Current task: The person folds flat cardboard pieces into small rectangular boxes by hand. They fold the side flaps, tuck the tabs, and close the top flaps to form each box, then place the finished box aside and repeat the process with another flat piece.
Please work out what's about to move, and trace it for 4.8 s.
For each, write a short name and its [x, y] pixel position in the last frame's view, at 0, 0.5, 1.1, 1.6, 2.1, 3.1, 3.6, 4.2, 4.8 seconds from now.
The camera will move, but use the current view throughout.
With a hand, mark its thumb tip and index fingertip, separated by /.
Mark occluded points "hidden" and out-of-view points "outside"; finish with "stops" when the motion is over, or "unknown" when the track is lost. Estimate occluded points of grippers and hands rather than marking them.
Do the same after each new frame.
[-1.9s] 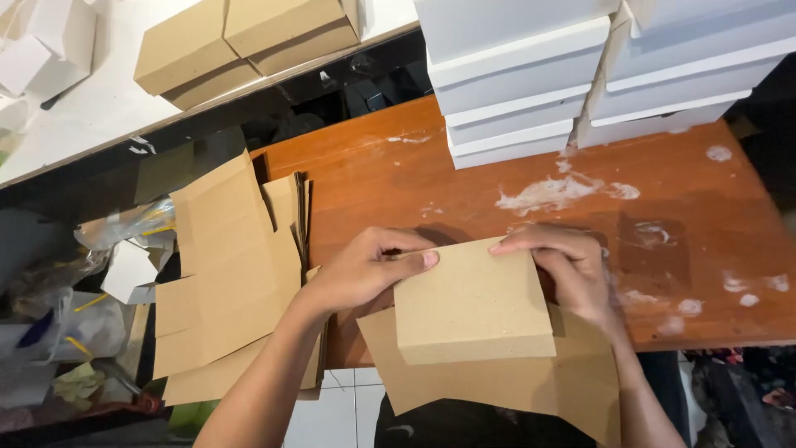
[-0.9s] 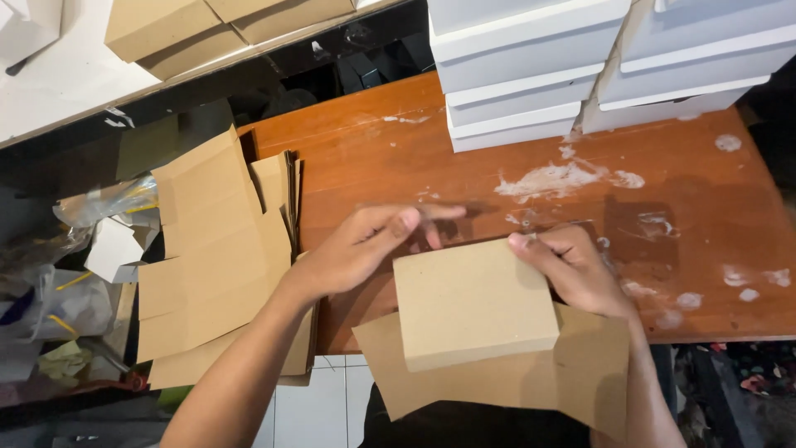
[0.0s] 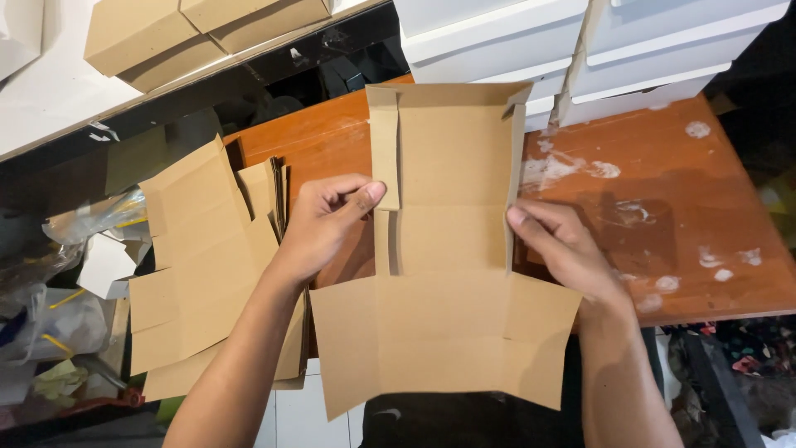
brown cardboard box blank: [448, 255] [471, 246] [483, 254] [437, 232] [429, 222] [361, 219] [340, 225] [420, 237] [427, 277]
left hand: [377, 190]/[386, 203] [315, 224]/[368, 222] [408, 295]/[433, 269] [377, 276]/[390, 262] [372, 267]/[388, 251] [338, 259]/[342, 276] [323, 271]/[336, 277] [370, 277]/[373, 293] [368, 266]/[367, 263]
right hand: [526, 197]/[505, 219] [536, 197]/[527, 203] [536, 189]/[569, 235] [514, 197]/[489, 207] [509, 233]/[496, 234] [501, 264]/[474, 189] [484, 238]/[473, 198] [473, 276]/[484, 303] [485, 255]/[465, 203]

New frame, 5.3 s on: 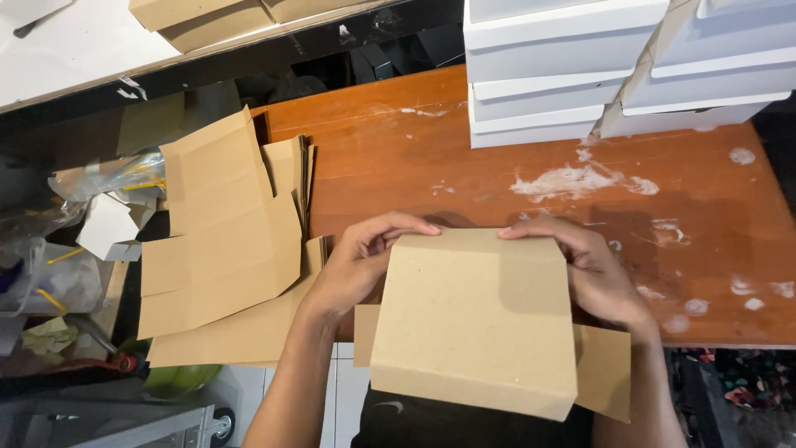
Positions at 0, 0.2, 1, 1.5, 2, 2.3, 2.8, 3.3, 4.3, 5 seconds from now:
brown cardboard box blank: [475, 314] [477, 310] [540, 297] [495, 253] [497, 256] [492, 247] [485, 260] [495, 259] [509, 241] [530, 299]
left hand: [415, 247]/[435, 232] [407, 250]/[439, 243] [426, 205]/[447, 244] [448, 241]/[447, 244] [447, 242]/[445, 258] [444, 216]/[403, 254] [432, 219]/[435, 241] [428, 211]/[427, 240] [454, 212]/[406, 238] [470, 243]/[476, 234]
right hand: [542, 256]/[506, 239] [547, 253]/[512, 251] [527, 237]/[517, 236] [522, 233]/[519, 246] [521, 236]/[517, 246] [539, 249]/[526, 264] [550, 232]/[554, 277] [566, 219]/[554, 264] [590, 238]/[548, 202] [544, 250]/[533, 221]

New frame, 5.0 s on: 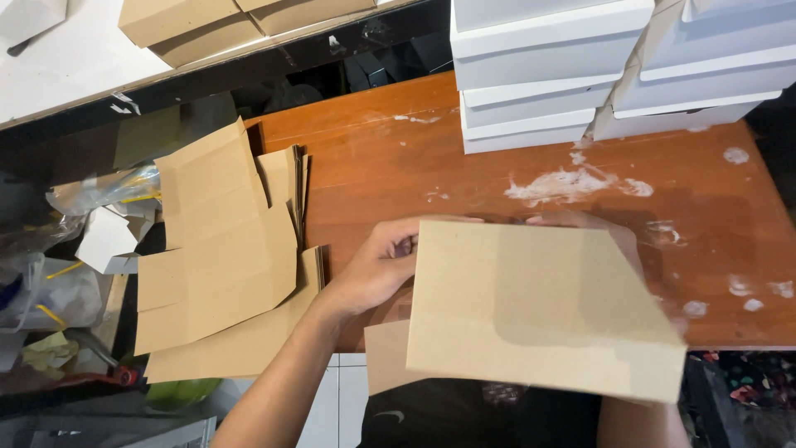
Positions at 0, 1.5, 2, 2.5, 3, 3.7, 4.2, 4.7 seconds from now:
brown cardboard box blank: [529, 305] [526, 257] [546, 216] [500, 220] [433, 197] [426, 203] [422, 208] [416, 221]
left hand: [465, 251]/[471, 241] [405, 237]/[428, 225] [349, 247]/[419, 247] [439, 296]/[431, 256] [414, 288]/[403, 253] [421, 311]/[390, 260] [430, 332]/[411, 272] [417, 345]/[406, 288]
right hand: [541, 255]/[530, 225] [555, 239]/[546, 221] [576, 198]/[566, 189] [534, 214]/[535, 187] [530, 272]/[503, 255] [468, 278]/[488, 228] [481, 334]/[481, 263] [480, 346]/[475, 274]

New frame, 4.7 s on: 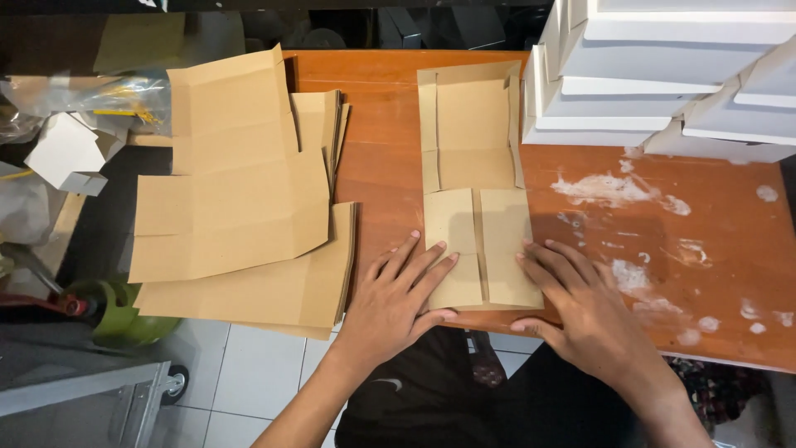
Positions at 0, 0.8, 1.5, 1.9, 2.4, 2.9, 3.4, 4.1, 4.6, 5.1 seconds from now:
brown cardboard box blank: [475, 193] [468, 196] [468, 186] [474, 188] [477, 180] [477, 174] [476, 186] [470, 205] [463, 197] [463, 205]
left hand: [460, 316]/[454, 258] [426, 245]/[417, 208] [473, 297]/[460, 251] [457, 286]/[459, 253] [459, 272]/[464, 248] [457, 266]/[459, 245] [426, 277]/[451, 261] [425, 328]/[449, 277] [423, 273]/[423, 268] [408, 264]/[397, 281]
right hand: [514, 326]/[520, 257] [515, 260]/[524, 250] [494, 293]/[492, 251] [494, 290]/[493, 255] [502, 288]/[497, 248] [506, 285]/[498, 234] [528, 308]/[520, 269] [537, 274]/[503, 237] [523, 303]/[493, 240] [501, 335]/[503, 235]

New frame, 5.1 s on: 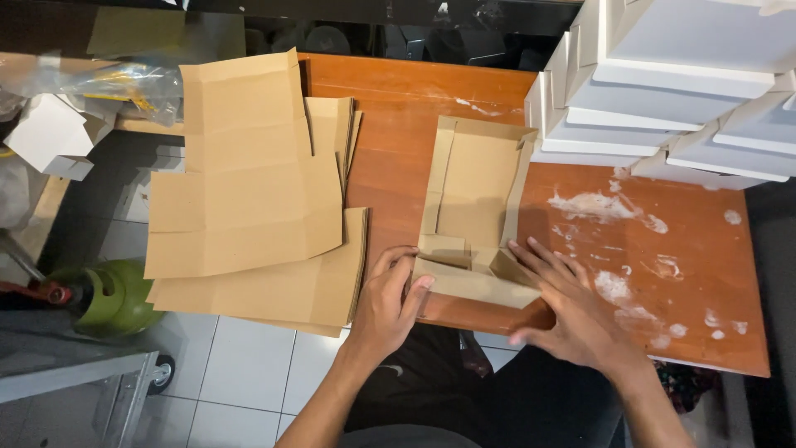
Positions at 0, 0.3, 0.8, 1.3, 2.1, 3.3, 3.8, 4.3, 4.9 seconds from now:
brown cardboard box blank: [475, 221] [473, 228] [465, 224] [466, 223] [466, 255] [475, 242] [493, 254] [504, 253] [491, 262]
left hand: [426, 276]/[412, 288] [436, 291]/[433, 292] [429, 294]/[421, 303] [434, 281]/[430, 248] [434, 322]/[436, 301] [416, 284]/[445, 270] [433, 300]/[440, 261] [464, 329]/[496, 332] [458, 367]/[474, 332]
right hand: [505, 341]/[508, 250] [506, 301]/[508, 293] [521, 298]/[515, 278] [505, 294]/[529, 243] [516, 333]/[494, 303] [547, 315]/[509, 281] [531, 346]/[549, 302] [561, 349]/[525, 337] [536, 372]/[538, 341]

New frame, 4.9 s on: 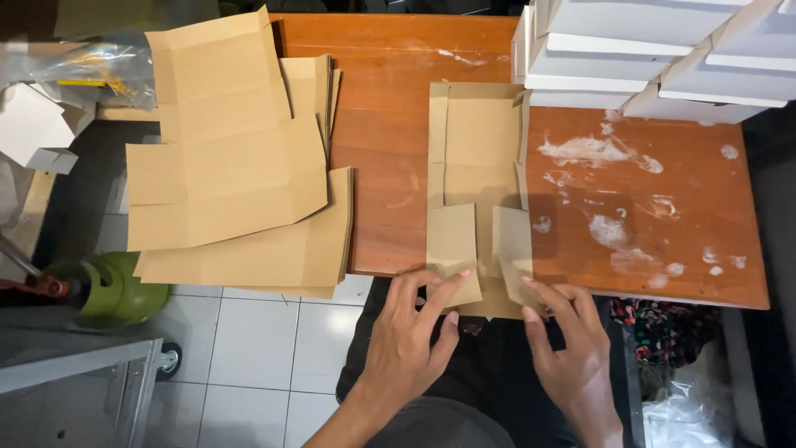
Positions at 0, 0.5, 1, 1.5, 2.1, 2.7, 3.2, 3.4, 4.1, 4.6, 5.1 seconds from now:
brown cardboard box blank: [478, 203] [476, 213] [482, 188] [483, 175] [483, 169] [484, 170] [468, 181] [461, 201] [493, 180] [495, 182] [484, 184]
left hand: [449, 310]/[463, 273] [418, 313]/[389, 243] [469, 237]/[485, 211] [467, 201]/[463, 190] [435, 178]/[434, 141] [448, 184]/[445, 107] [441, 180]/[402, 119] [428, 179]/[405, 182] [458, 152]/[480, 127] [465, 160]/[471, 129] [443, 152]/[455, 124]
right hand: [529, 311]/[530, 281] [569, 308]/[608, 280] [543, 241]/[513, 221] [513, 224]/[480, 195] [541, 219]/[548, 178] [542, 227]/[531, 183] [516, 228]/[502, 211] [505, 232]/[492, 210] [538, 169]/[542, 135] [541, 153]/[544, 118] [557, 151]/[527, 140]

